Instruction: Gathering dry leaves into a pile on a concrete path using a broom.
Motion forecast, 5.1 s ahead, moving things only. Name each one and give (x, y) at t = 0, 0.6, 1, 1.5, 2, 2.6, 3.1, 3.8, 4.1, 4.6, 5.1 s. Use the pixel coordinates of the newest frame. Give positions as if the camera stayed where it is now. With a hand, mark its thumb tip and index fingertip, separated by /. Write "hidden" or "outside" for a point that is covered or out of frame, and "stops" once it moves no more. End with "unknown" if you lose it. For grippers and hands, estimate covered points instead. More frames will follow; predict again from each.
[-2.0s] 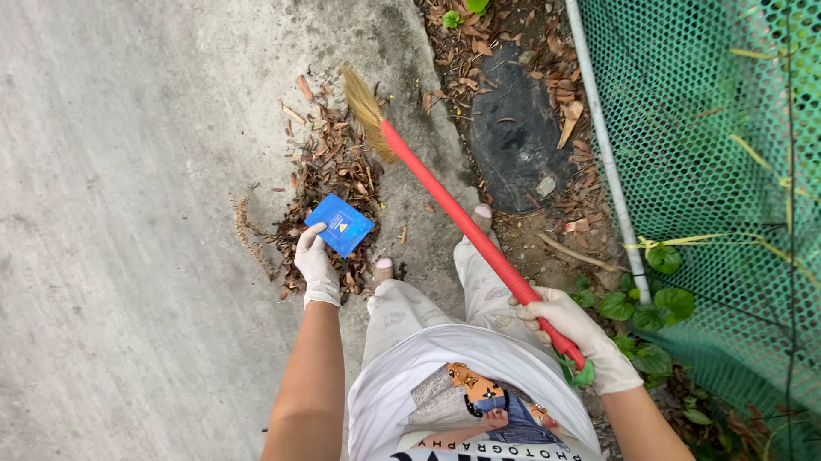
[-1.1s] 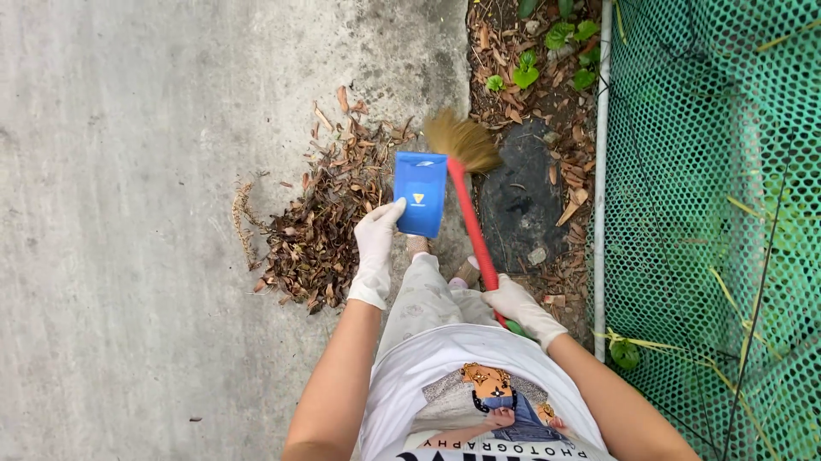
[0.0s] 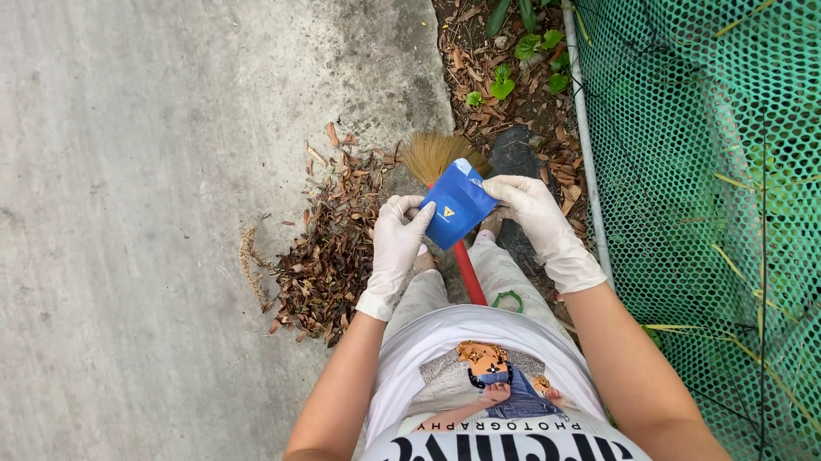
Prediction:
straw broom with red handle: (459, 254) (459, 254) (459, 254) (459, 254) (459, 254) (459, 254) (459, 254) (459, 254) (459, 254) (459, 254) (470, 220)
blue packet: (455, 205) (466, 220) (479, 236) (501, 219) (497, 219) (499, 234) (491, 245) (510, 193) (513, 193) (482, 189) (407, 196)
left hand: (433, 209)/(430, 208) (459, 206)/(458, 209) (485, 205)/(486, 206) (516, 209)/(512, 208) (510, 192)/(508, 192) (509, 199)/(503, 206) (510, 201)/(512, 201) (497, 179)/(493, 167) (525, 199)/(517, 193) (493, 199)/(493, 194) (404, 204)/(402, 195)
right hand: (490, 187)/(481, 186) (469, 206)/(466, 203) (494, 204)/(493, 201) (517, 201)/(521, 202) (514, 188)/(512, 188) (508, 213)/(509, 209) (521, 202)/(522, 205) (562, 185)/(552, 180) (539, 195)/(536, 191) (536, 190)/(530, 181) (470, 298)/(477, 289)

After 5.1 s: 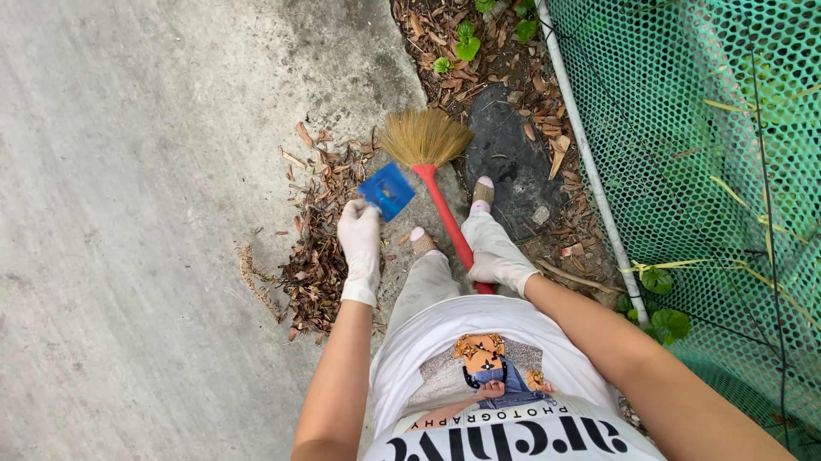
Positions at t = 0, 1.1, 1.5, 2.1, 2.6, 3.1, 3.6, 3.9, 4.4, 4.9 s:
straw broom with red handle: (445, 215) (574, 226) (608, 287) (587, 123) (620, 178) (582, 97) (553, 97) (590, 101) (605, 120) (587, 131)
blue packet: (386, 191) (339, 222) stops
loose dry brown leaves: (472, 70) (472, 70) (472, 70) (498, 51) (497, 43) (495, 25) (481, 30) (479, 42) (479, 42) (492, 33)
left hand: (376, 211)/(373, 201) (361, 244)/(354, 246) (366, 249)/(360, 252) (381, 227)/(376, 230) (376, 251)/(370, 255) (385, 225)/(379, 230) (386, 244)/(381, 249) (388, 236)/(383, 242) (396, 235)/(391, 239) (394, 232)/(388, 235)
right hand: (466, 284)/(473, 273) (565, 272)/(566, 275) (613, 374)/(612, 372) (609, 225)/(607, 218) (620, 209)/(626, 209) (627, 212)/(626, 193) (626, 189)/(623, 165) (599, 170)/(608, 152) (624, 205)/(636, 182) (644, 231)/(648, 200)

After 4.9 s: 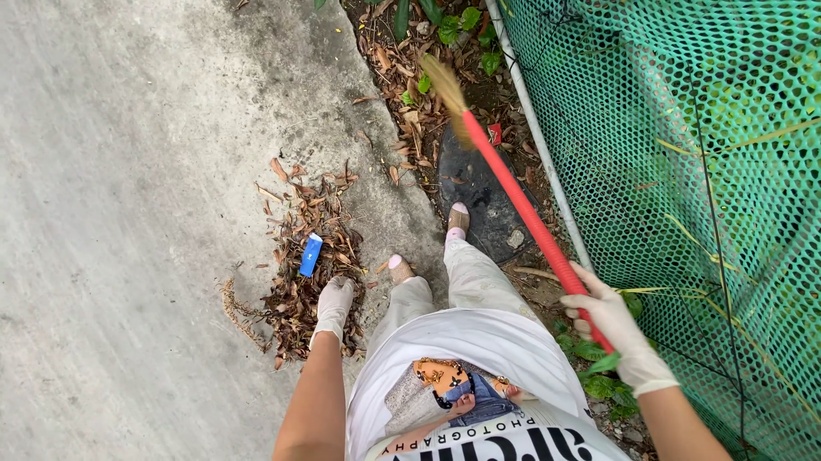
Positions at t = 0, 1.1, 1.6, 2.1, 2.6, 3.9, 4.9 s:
straw broom with red handle: (516, 195) (509, 225) (504, 223) (479, 222) (482, 156) (420, 112) (476, 126)
small red wrapper: (495, 133) (444, 134) (425, 127) (425, 127) (425, 127) (273, 101) (281, 109)
loose dry brown leaves: (413, 109) (397, 130) (395, 124) (390, 134) (275, 124) (269, 124) (283, 103)
left hand: (349, 280)/(346, 281) (352, 287)/(350, 286) (353, 292)/(351, 292) (351, 291)/(350, 291) (354, 299)/(352, 300) (381, 307)/(377, 310) (371, 295)/(369, 296)
right hand: (565, 299)/(574, 262) (579, 329)/(586, 286) (530, 290)/(537, 260) (495, 270)/(497, 273) (548, 260)/(547, 247) (512, 158)/(506, 148) (537, 221)/(537, 211)

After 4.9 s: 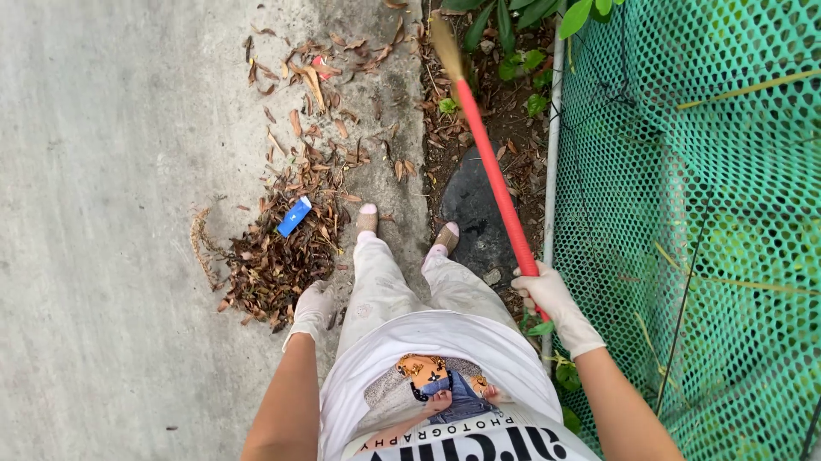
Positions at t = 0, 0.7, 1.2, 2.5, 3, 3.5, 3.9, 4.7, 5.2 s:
straw broom with red handle: (494, 173) (393, 216) (451, 433) (378, 312) (403, 269) (360, 120) (419, 190) (436, 78) (427, 66)
loose dry brown leaves: (321, 74) (298, 67) (308, 88) (308, 88) (270, 103) (264, 78) (266, 68) (259, 37) (268, 46)
left hand: (334, 287)/(332, 286) (302, 209)/(298, 209) (333, 196)/(332, 196) (308, 293)/(308, 286) (278, 267)/(276, 265) (256, 218)/(258, 216) (259, 238)/(260, 239) (311, 180)/(313, 184) (309, 210)/(312, 215)
right hand: (514, 283)/(518, 274) (425, 367)/(433, 350) outside (358, 380)/(362, 379) (397, 394)/(406, 381) (377, 235)/(384, 223) (432, 297)/(440, 289) (493, 208)/(506, 196) (454, 134)/(456, 130)

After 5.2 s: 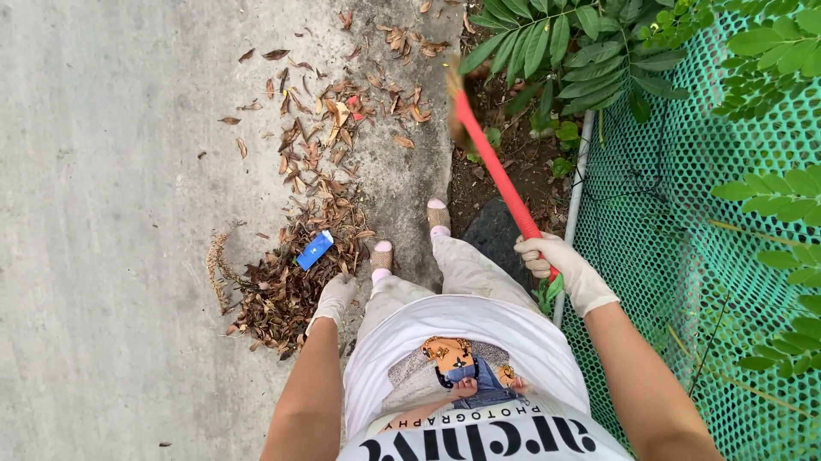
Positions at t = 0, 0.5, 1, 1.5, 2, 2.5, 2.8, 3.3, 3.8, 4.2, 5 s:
straw broom with red handle: (498, 177) (518, 205) (473, 194) (536, 224) (478, 219) (521, 165) (460, 102) (503, 123) (468, 175) (394, 226) outside
loose dry brown leaves: (331, 118) (332, 115) (329, 122) (324, 127) (323, 134) (318, 131) (323, 114) (324, 110) (311, 133) (287, 181) (290, 369)
left hand: (356, 280)/(354, 279) (358, 247)/(355, 247) (342, 287)/(339, 284) (341, 272)/(340, 270) (327, 282)/(325, 279) (338, 281)/(338, 278) (346, 281)/(344, 281) (377, 262)/(377, 263) (382, 319)/(381, 317) (408, 384)/(410, 380) (447, 448)/(450, 440)
right hand: (519, 247)/(518, 240) (551, 289)/(555, 282) (512, 288)/(517, 264) (535, 306)/(541, 311) (524, 335)/(529, 319) (509, 204)/(519, 203) (510, 195)/(512, 186) (514, 167)/(520, 159) (523, 221)/(523, 227) (453, 247)/(453, 244) outside/(402, 460)

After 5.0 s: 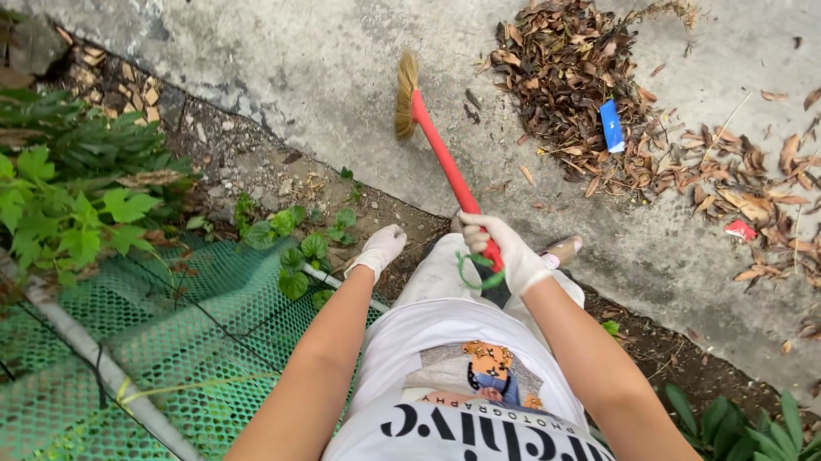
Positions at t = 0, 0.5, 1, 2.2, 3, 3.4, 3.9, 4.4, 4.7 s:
straw broom with red handle: (446, 163) (689, 268) (685, 221) (272, 202) (301, 178) (334, 175) (318, 165) (369, 169) (276, 108)
loose dry brown leaves: (738, 192) outside (769, 222) (432, 191) stops
left hand: (405, 236)/(402, 235) (454, 265)/(450, 266) (446, 266)/(443, 257) (341, 306)/(348, 309) (342, 273)/(346, 274) (332, 265)/(336, 266) (339, 259)/(343, 260) (338, 266)/(342, 268) (339, 268)/(342, 270)
right hand: (467, 219)/(476, 225) (708, 332)/(706, 336) (725, 377)/(694, 362) (307, 266)/(315, 261) (337, 247)/(348, 242) (379, 224)/(387, 225) (377, 237)/(383, 233) (415, 245)/(420, 240) (310, 163)/(316, 165)

